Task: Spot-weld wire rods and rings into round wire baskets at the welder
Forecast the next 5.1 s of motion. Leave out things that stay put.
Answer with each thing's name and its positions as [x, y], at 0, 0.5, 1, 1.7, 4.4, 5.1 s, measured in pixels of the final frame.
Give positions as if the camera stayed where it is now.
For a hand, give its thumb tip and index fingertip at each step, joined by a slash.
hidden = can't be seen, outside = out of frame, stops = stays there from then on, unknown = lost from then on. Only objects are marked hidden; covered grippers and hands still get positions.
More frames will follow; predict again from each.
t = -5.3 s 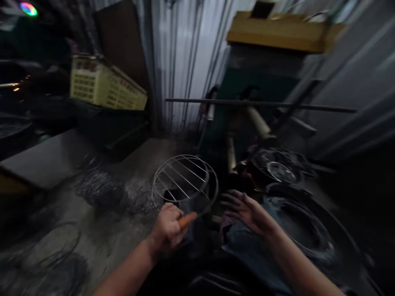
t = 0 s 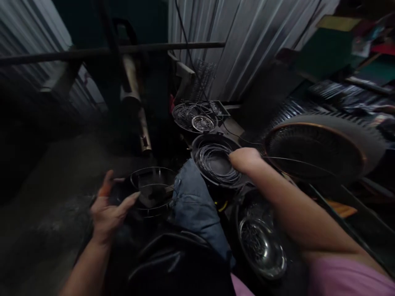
round wire basket: [153, 189] [153, 189] [153, 189] [138, 178] [155, 155] [149, 154]
thin wire ring: hidden [153, 196] [141, 202] [133, 173] hidden hidden
left hand: [138, 194]/[115, 173] [113, 212]/[102, 177] [104, 199]/[106, 189] [119, 189]/[112, 164] [158, 160]/[140, 153] [151, 158]/[137, 151]

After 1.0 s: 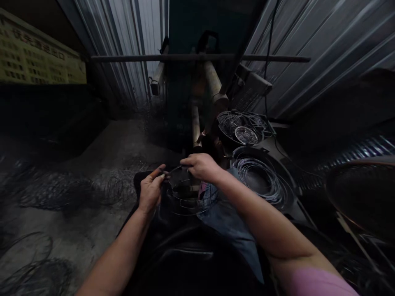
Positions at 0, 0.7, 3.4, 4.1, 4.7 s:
round wire basket: [190, 194] [190, 166] [203, 150] [199, 148] [201, 151]
thin wire ring: [191, 187] [193, 159] hidden hidden hidden
left hand: [165, 173]/[163, 166] [176, 170]/[175, 148] [205, 156]/[189, 145] [201, 152]/[187, 143] [200, 153]/[193, 149]
right hand: [183, 170]/[178, 168] [203, 154]/[200, 153] [224, 157]/[224, 156] [215, 145]/[212, 148] [222, 155]/[222, 154]

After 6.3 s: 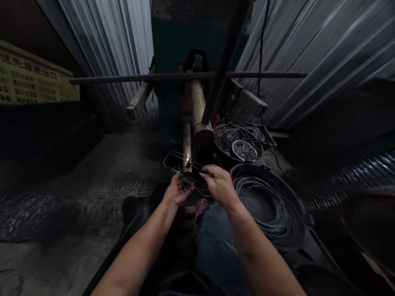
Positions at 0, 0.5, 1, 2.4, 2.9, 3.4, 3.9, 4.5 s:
left hand: [179, 173]/[185, 178] [181, 178]/[181, 180] [196, 191]/[187, 173] [192, 186]/[181, 169] [188, 177]/[180, 167] stops
right hand: [204, 173]/[200, 176] [212, 180]/[213, 177] [211, 189]/[207, 191] [211, 194]/[208, 194] [202, 173]/[199, 178] [215, 186]/[216, 183] [217, 192]/[212, 187] [218, 193]/[212, 191]

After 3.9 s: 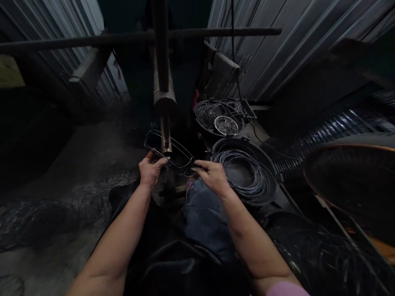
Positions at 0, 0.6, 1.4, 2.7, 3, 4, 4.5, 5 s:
left hand: [169, 158]/[159, 149] [168, 159]/[159, 149] [159, 156]/[158, 156] [160, 155]/[161, 156] [157, 157]/[163, 160] [175, 171]/[161, 154] [173, 170]/[161, 156] [170, 166]/[157, 152]
right hand: [195, 168]/[191, 164] [196, 168]/[190, 168] [182, 160]/[181, 161] [186, 159]/[181, 155] [181, 158]/[181, 148] [193, 165]/[193, 158] [184, 159]/[183, 155] [173, 147]/[173, 143]

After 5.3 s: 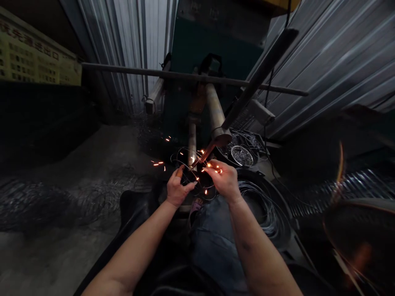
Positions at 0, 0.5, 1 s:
left hand: [195, 182]/[185, 166] [194, 191]/[188, 172] [194, 190]/[194, 174]
right hand: [205, 167]/[204, 169] [213, 191]/[211, 185] [191, 241]/[191, 220]

